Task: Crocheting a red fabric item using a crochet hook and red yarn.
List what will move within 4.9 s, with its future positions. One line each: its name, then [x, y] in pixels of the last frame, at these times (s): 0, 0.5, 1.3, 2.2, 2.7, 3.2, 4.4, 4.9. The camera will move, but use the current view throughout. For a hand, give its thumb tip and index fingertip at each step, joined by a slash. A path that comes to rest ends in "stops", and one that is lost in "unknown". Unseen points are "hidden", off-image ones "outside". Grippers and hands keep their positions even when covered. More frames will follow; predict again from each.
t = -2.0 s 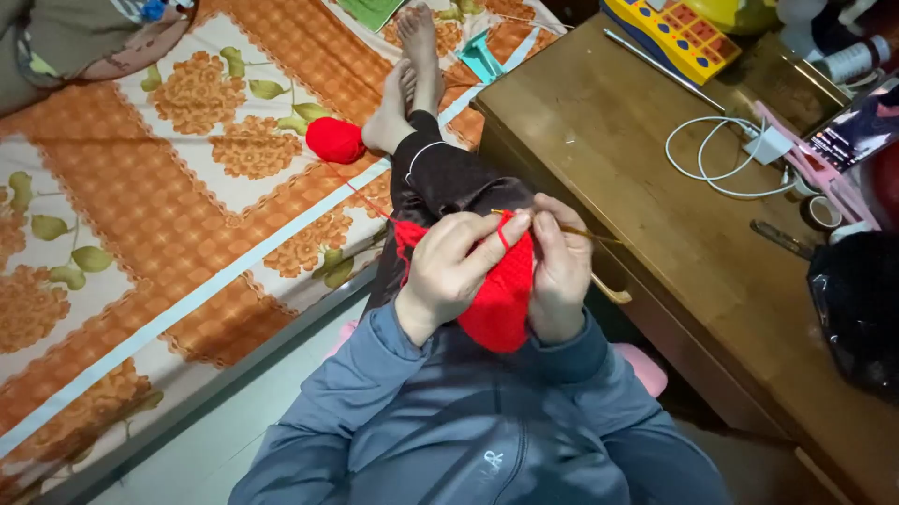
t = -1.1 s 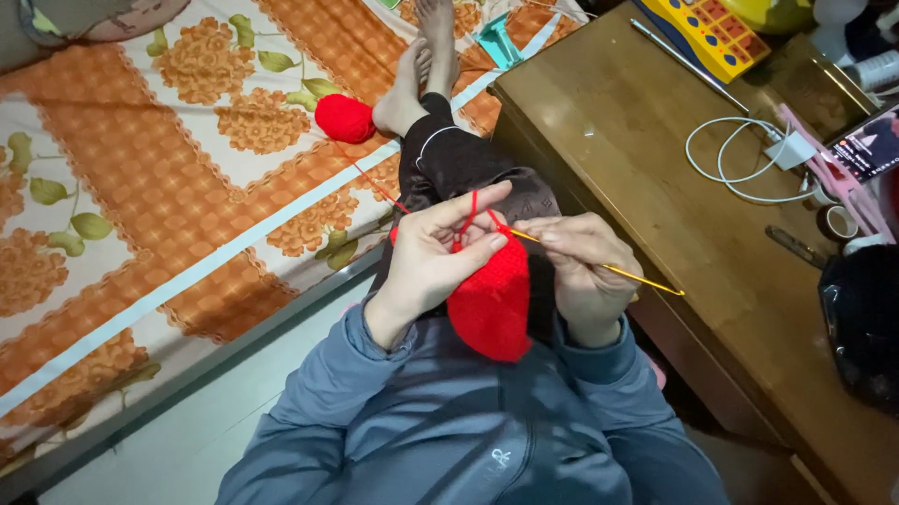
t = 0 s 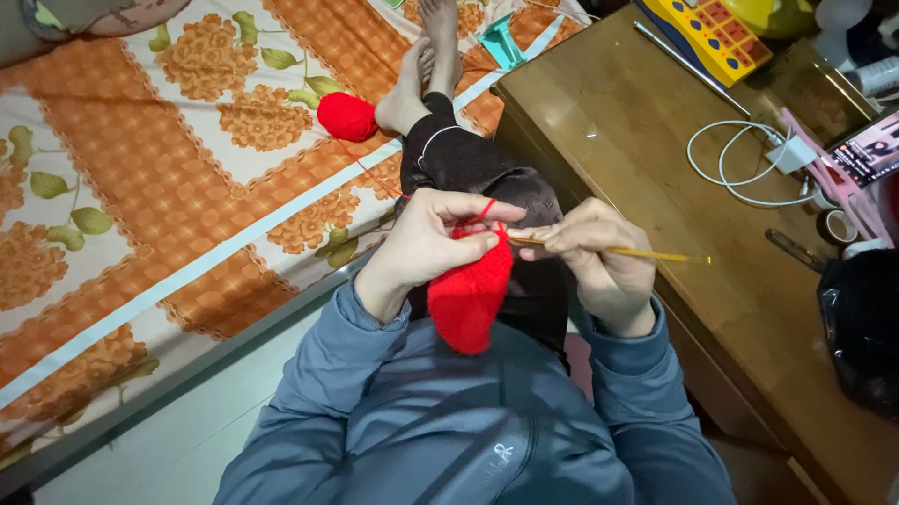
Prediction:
red crocheted piece: [469, 295] [496, 291] [500, 281] [449, 308] [501, 295] [471, 295] [481, 259] [480, 256]
gold crochet hook: [608, 251] [578, 219] [580, 204] [572, 213] [569, 217] [539, 215] [503, 168] [493, 163]
left hand: [503, 242]/[516, 210] [519, 238]/[529, 198] [499, 238]/[505, 186] [496, 253]/[508, 194] [510, 233]/[534, 192] [474, 219]/[481, 184] [440, 194]/[436, 161] [430, 192]/[426, 161]
right hand: [551, 243]/[547, 248] [551, 215]/[548, 217] [560, 202]/[557, 196] [548, 214]/[543, 211] [521, 223]/[521, 209] [474, 239]/[473, 206] [514, 231]/[519, 233] [516, 242]/[510, 207]

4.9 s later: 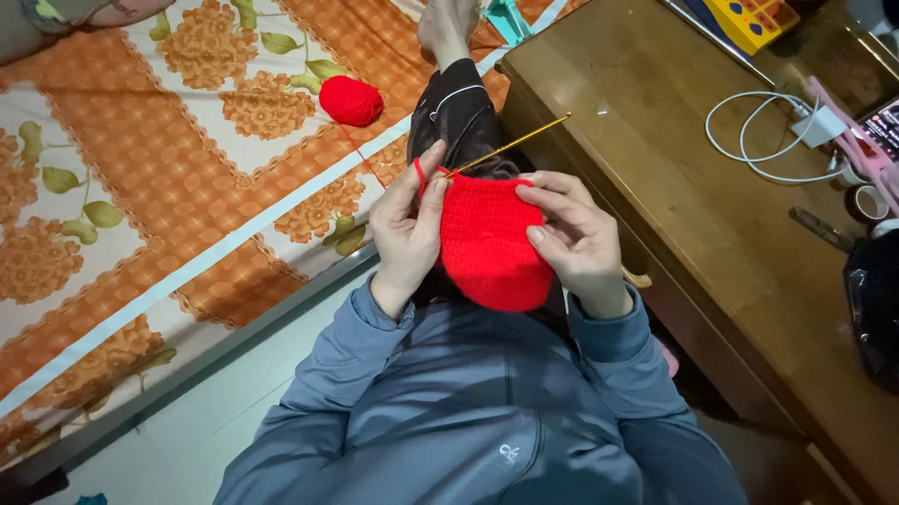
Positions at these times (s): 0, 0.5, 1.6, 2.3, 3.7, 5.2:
red crocheted piece: [494, 243] [495, 246] [491, 240] [486, 238] [525, 242] [498, 241]
gold crochet hook: [507, 146] [509, 149] [513, 153] [511, 136] [581, 165] [627, 150]
left hand: [442, 178]/[437, 145] [440, 180]/[437, 148] [444, 180]/[436, 131] [444, 168]/[437, 130] [467, 242]/[502, 157] [462, 239]/[467, 138]
right hand: [532, 228]/[525, 191] [532, 232]/[528, 194] [541, 225]/[542, 193] [545, 232]/[537, 187] [538, 172]/[538, 169] [590, 147]/[591, 146]

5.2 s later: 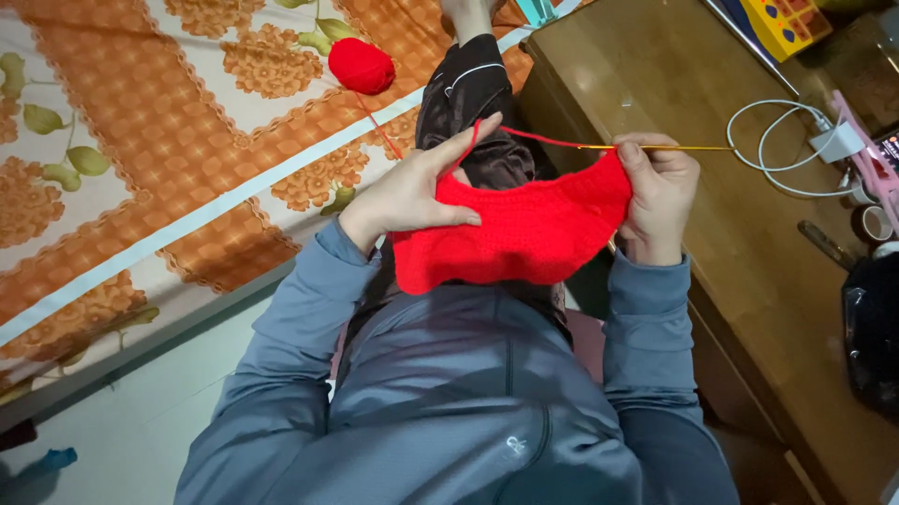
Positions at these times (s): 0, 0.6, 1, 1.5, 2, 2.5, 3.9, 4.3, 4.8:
red crocheted piece: [513, 229] [508, 234] [509, 234] [507, 236] [510, 232] [530, 222] [507, 214] [508, 213] [490, 213]
gold crochet hook: [655, 147] [651, 156] [648, 159] [646, 161] [638, 164] [624, 164] [562, 120] [552, 121] [542, 116]
left hand: [477, 223]/[495, 118] [472, 217]/[478, 102] [471, 223]/[480, 112] [469, 221]/[477, 111] [467, 211]/[470, 109] [462, 178]/[483, 109] [496, 141]/[502, 138] [489, 139]/[496, 140] [484, 124]/[488, 123]
right hand: [617, 140]/[617, 140] [614, 148]/[615, 146] [612, 152]/[613, 151] [612, 155]/[610, 154] [606, 156]/[603, 154] [588, 158]/[584, 155] [526, 212]/[529, 185] [546, 202]/[577, 157] [653, 253]/[532, 178]

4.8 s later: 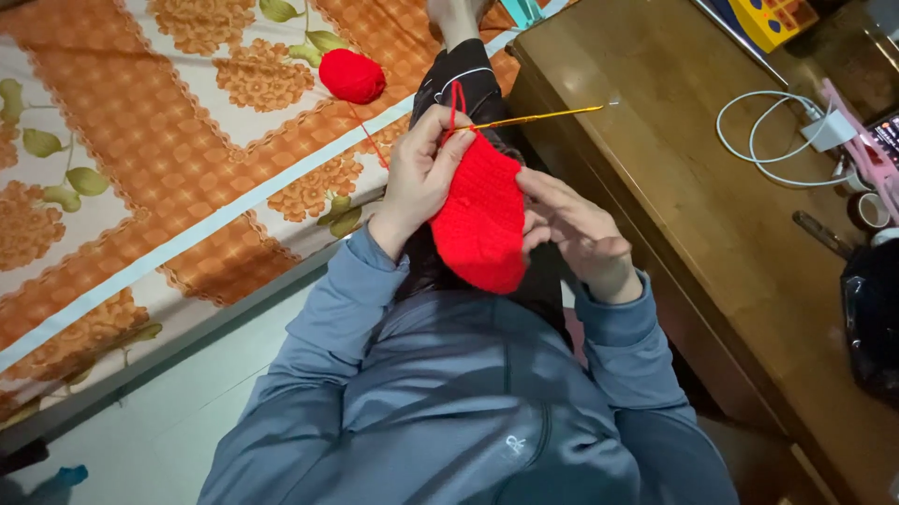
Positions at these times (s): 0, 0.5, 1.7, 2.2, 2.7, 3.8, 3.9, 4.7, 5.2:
red crocheted piece: [479, 217] [484, 227] [465, 281] [475, 268] [469, 257] [502, 260] [500, 278] [508, 278] [508, 275]
gold crochet hook: [525, 119] [533, 132] [563, 208] [569, 201] [549, 202] [556, 206] [539, 225] [563, 222] [566, 219]
left hand: [468, 130]/[473, 128] [477, 141]/[484, 141] [534, 249]/[527, 137] [489, 174]/[494, 185] [449, 153]/[452, 172] [372, 197]/[356, 137] [466, 298]/[485, 206] [489, 257]/[489, 178] [458, 229]/[473, 183]
right hand: [641, 250]/[521, 181] [522, 208]/[514, 190] [527, 215]/[532, 209] [534, 206]/[538, 202] [514, 208]/[518, 201] [517, 225]/[505, 223] [505, 252]/[484, 245] [510, 243]/[506, 238] [518, 234]/[510, 233]

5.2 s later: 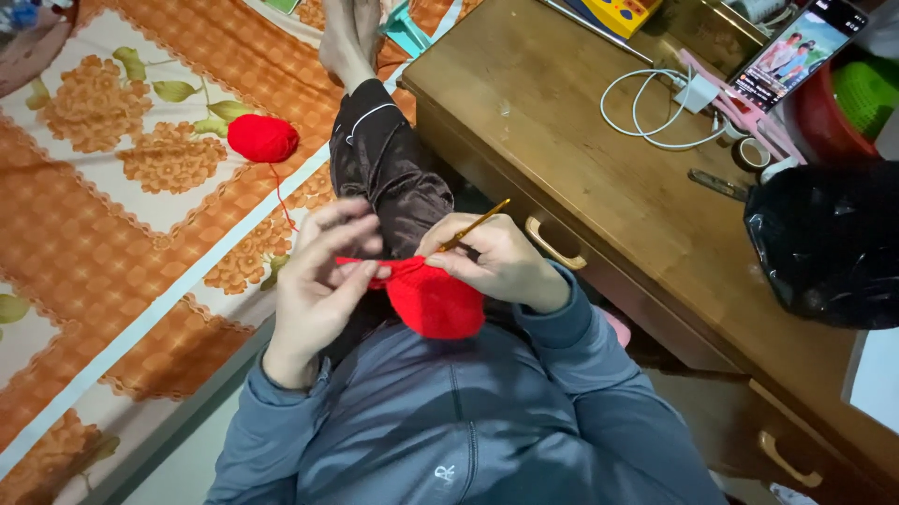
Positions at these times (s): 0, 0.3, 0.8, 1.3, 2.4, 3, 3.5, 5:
red crocheted piece: [428, 296] [426, 307] [427, 298] [437, 287] [434, 298] [425, 280] [420, 298] [375, 355]
gold crochet hook: [468, 230] [450, 236] [470, 230] [483, 217] [467, 237] [483, 210] [475, 217] [469, 239]
left hand: [372, 264]/[371, 218] [375, 281]/[353, 229] [360, 231]/[371, 195] [413, 250]/[423, 237] [366, 242]/[383, 260] [380, 245]/[388, 199] [426, 255]/[381, 178] [422, 307]/[392, 214]
right hand: [427, 255]/[421, 256] [409, 269]/[406, 267] [426, 260]/[422, 260] [439, 242]/[435, 238] [432, 260]/[426, 258] [442, 233]/[442, 222] [440, 225]/[443, 226] [428, 259]/[433, 249]

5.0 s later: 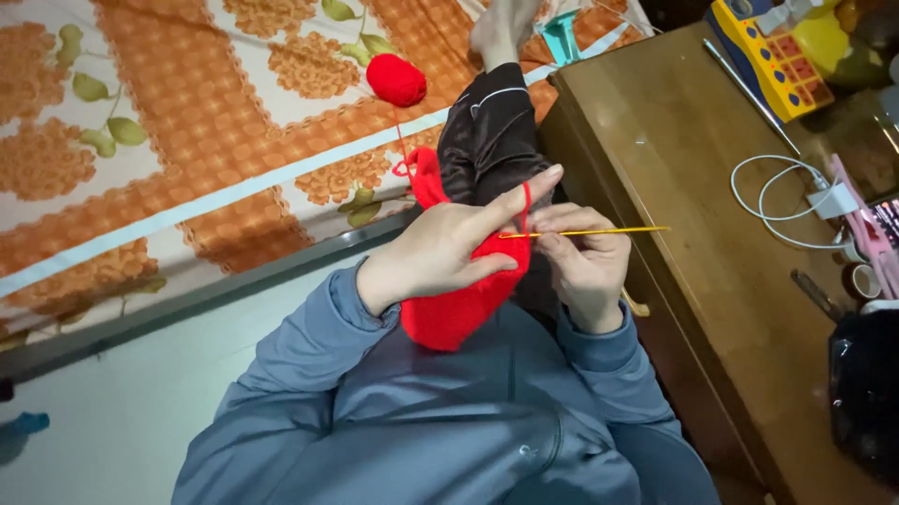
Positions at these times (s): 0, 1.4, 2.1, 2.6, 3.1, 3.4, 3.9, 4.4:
red crocheted piece: [461, 295] [467, 300] [469, 303] [468, 303] [470, 305] [470, 306] [471, 303] [478, 307]
gold crochet hook: [584, 231] [583, 231] [609, 238] [618, 237] [622, 243] [621, 243] [610, 254] [585, 263]
left hand: [526, 269]/[554, 173] [525, 267]/[536, 177] [521, 264]/[536, 172] [522, 266]/[536, 175] [520, 261]/[534, 176] [519, 262]/[536, 176] [520, 261]/[531, 164] [529, 270]/[541, 174]
right hand: [538, 234]/[544, 228] [555, 233]/[552, 233] [569, 243]/[567, 245] [576, 244]/[574, 246] [575, 245]/[575, 248] [574, 245]/[575, 249] [571, 249]/[572, 249] [532, 256]/[540, 253]

